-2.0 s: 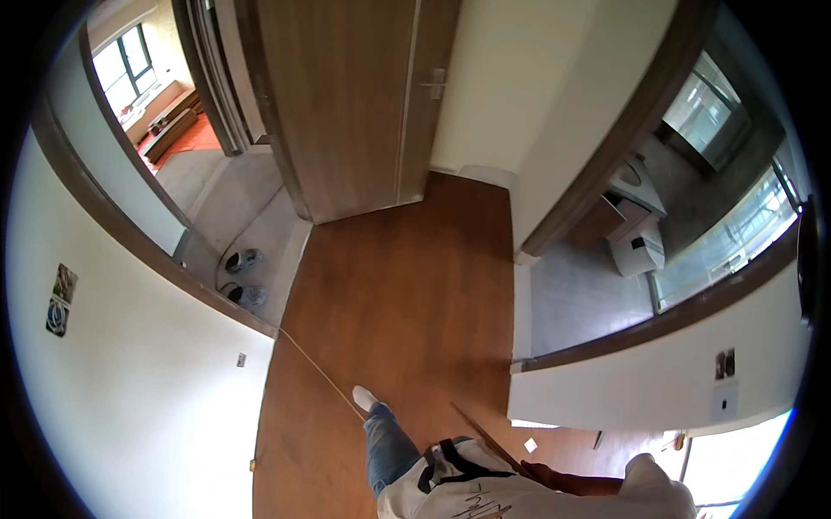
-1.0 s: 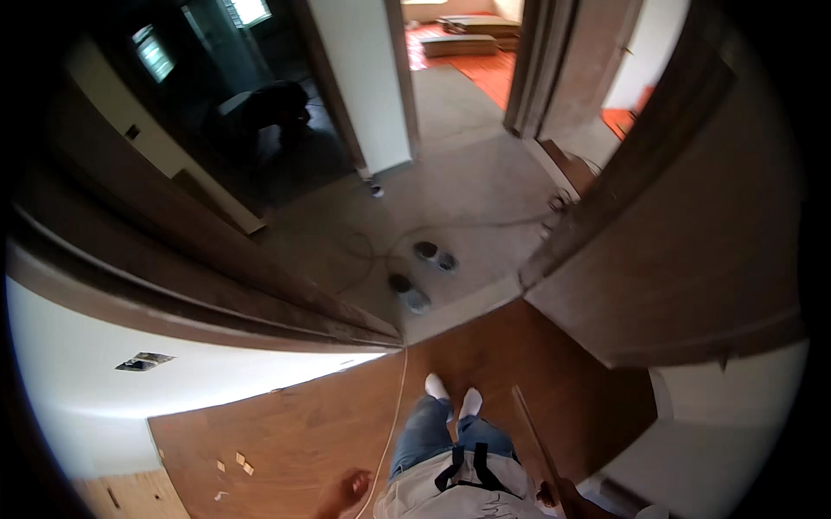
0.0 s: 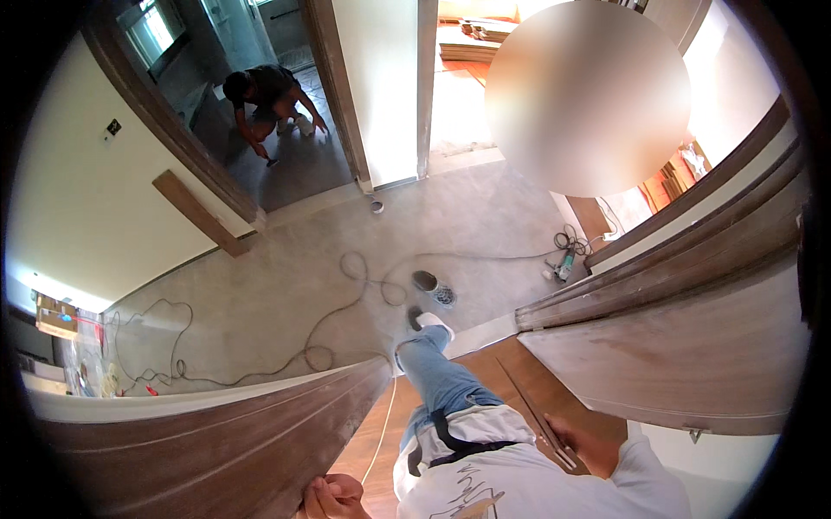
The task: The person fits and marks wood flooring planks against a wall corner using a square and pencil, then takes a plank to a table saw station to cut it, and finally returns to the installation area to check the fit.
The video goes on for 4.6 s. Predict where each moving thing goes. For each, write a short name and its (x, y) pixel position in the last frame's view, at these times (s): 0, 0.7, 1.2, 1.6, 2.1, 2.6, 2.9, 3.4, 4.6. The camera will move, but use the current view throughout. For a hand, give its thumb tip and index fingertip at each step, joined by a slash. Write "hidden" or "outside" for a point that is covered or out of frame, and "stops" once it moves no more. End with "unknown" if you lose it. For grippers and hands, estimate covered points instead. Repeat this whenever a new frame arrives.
brown wood flooring plank: (535, 413) (545, 343) (540, 292) (534, 275) (437, 248) (256, 251) (191, 276) (146, 317) (98, 315)
left hand: (334, 487)/(316, 481) (398, 394)/(398, 397) (364, 395)/(363, 402) (374, 390)/(374, 396) (390, 286)/(393, 289) (245, 275)/(266, 270) (193, 288)/(200, 296) (149, 325)/(156, 331) (96, 362)/(99, 362)
right hand: (545, 411)/(534, 428) (552, 347)/(546, 364) (555, 296)/(549, 310) (548, 273)/(544, 290) (449, 233)/(466, 245) (257, 232)/(276, 236) (193, 259)/(206, 259) (141, 306)/(151, 303) (95, 306)/(101, 303)

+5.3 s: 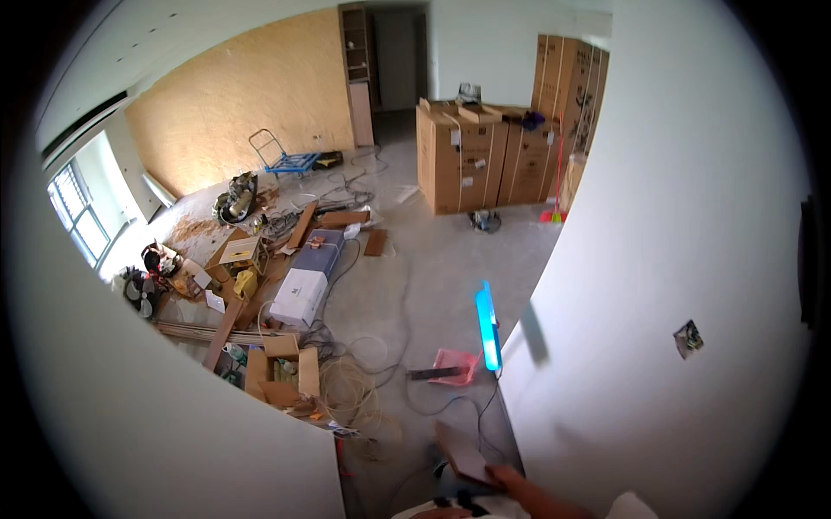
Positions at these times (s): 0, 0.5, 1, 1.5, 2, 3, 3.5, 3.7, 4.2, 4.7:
brown wood flooring plank: (467, 455) (430, 343) (434, 300) (390, 254) (310, 217) (238, 247) (226, 267) stops
left hand: outside/(461, 515) (402, 382)/(409, 381) (349, 287)/(351, 294) (315, 230)/(314, 237) (291, 223)/(299, 228) (236, 249)/(240, 256) (229, 270)/(231, 277) stops
right hand: (486, 465)/(487, 475) (444, 348)/(444, 357) (444, 304)/(438, 306) (399, 252)/(399, 260) (319, 208)/(328, 215) (250, 237)/(255, 238) (231, 260)/(234, 261) (237, 259)/(239, 262) (230, 259)/(230, 258) (231, 262)/(230, 261)

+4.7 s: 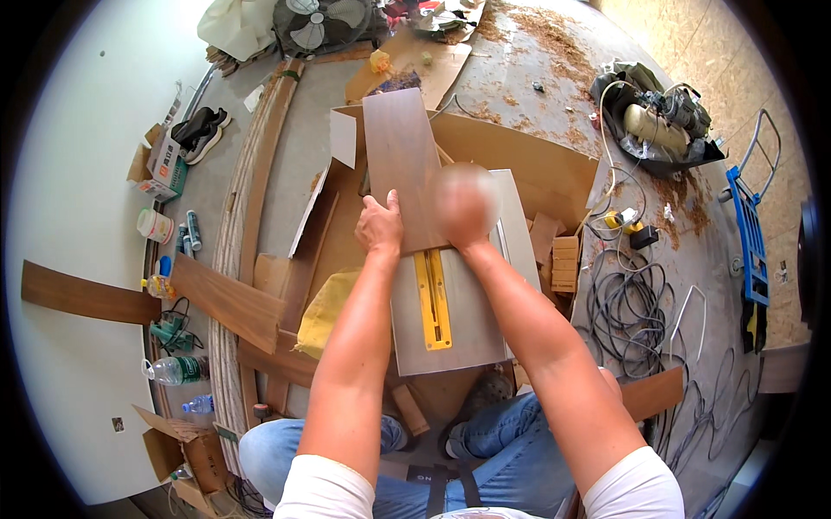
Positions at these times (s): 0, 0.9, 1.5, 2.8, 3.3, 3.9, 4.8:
brown wood flooring plank: (405, 170) (400, 177) (410, 183) (416, 222) (420, 242) (424, 265) (429, 297)
pencil: hidden hidden hidden (480, 238) (487, 260) (488, 288) (491, 328)
left hand: (394, 192)/(374, 205) (389, 199)/(370, 213) (394, 209)/(376, 223) (401, 253)/(382, 262) (405, 274)/(384, 280) (407, 301)/(389, 310) (411, 336)/(391, 342)
right hand: (444, 196)/(447, 187) (444, 204)/(446, 194) (445, 217)/(446, 205) (459, 261)/(460, 248) (463, 282)/(466, 271) (466, 308)/(469, 295) (474, 345)/(476, 334)

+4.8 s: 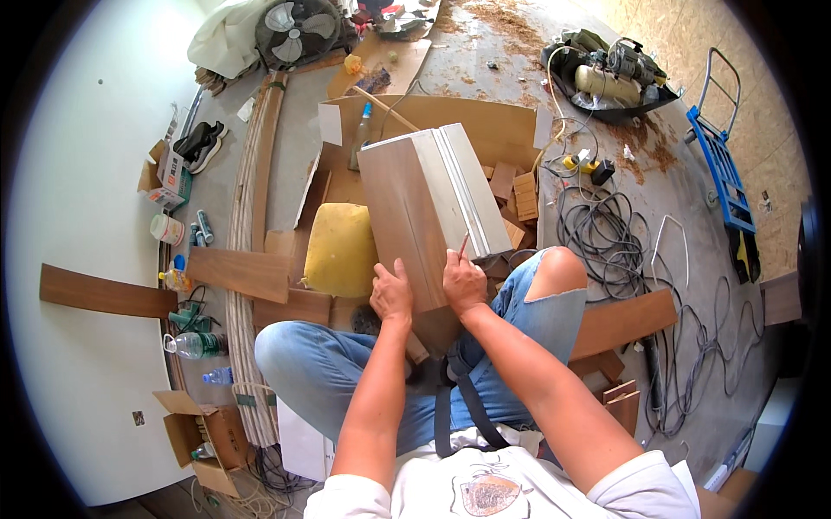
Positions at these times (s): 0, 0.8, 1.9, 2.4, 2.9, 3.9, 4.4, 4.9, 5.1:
brown wood flooring plank: (409, 227) (410, 242) (363, 195) (357, 183) (358, 178) (366, 190) (367, 200) (370, 207) (372, 198)
pencil: (464, 247) (467, 263) (493, 140) (407, 120) (418, 126) (433, 141) (438, 149) (441, 156) (444, 153)
left hand: (398, 261)/(384, 272) (402, 278)/(386, 289) (324, 211)/(312, 204) (318, 188)/(297, 176) (304, 188)/(273, 194) (309, 200)/(277, 202) (310, 209)/(277, 209) stops
right hand: (452, 263)/(452, 253) (456, 282)/(459, 267) (472, 161)/(472, 159) (406, 136)/(400, 122) (410, 144)/(412, 125) (421, 161)/(424, 142) (426, 172)/(428, 152) stops

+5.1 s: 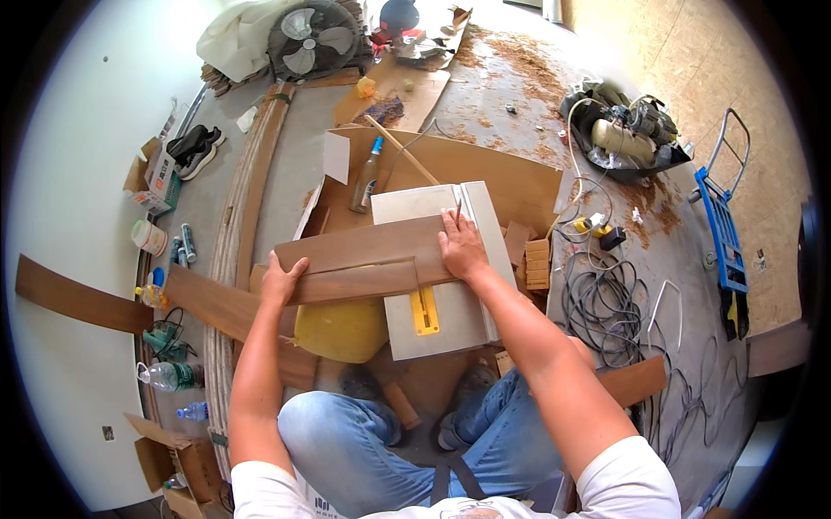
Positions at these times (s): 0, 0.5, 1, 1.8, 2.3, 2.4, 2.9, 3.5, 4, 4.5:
brown wood flooring plank: (373, 253) (378, 204) (384, 192) hidden (51, 254) hidden hidden hidden hidden hidden
pencil: (458, 211) (481, 175) hidden hidden hidden hidden hidden hidden hidden hidden
narrow wood offcut strip: (357, 280) (367, 263) (367, 263) (367, 263) (367, 263) (367, 263) hidden hidden hidden hidden
left hand: (303, 261)/(272, 249) (317, 218)/(295, 209) (316, 199)/(310, 198) (42, 229)/(71, 97) unknown
right hand: (438, 234)/(443, 210) (456, 184)/(476, 171) (472, 159)/(471, 180) (536, 349)/(514, 270) unknown

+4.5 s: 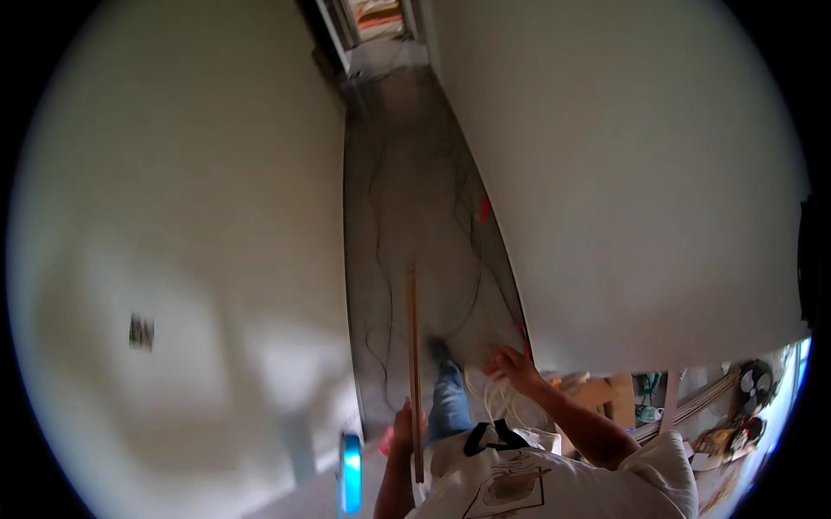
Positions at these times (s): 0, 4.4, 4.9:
brown wood flooring plank: (414, 372) (427, 13) (455, 7)
left hand: (411, 404)/(420, 417) (417, 12)/(415, 12) (447, 4)/(442, 6)

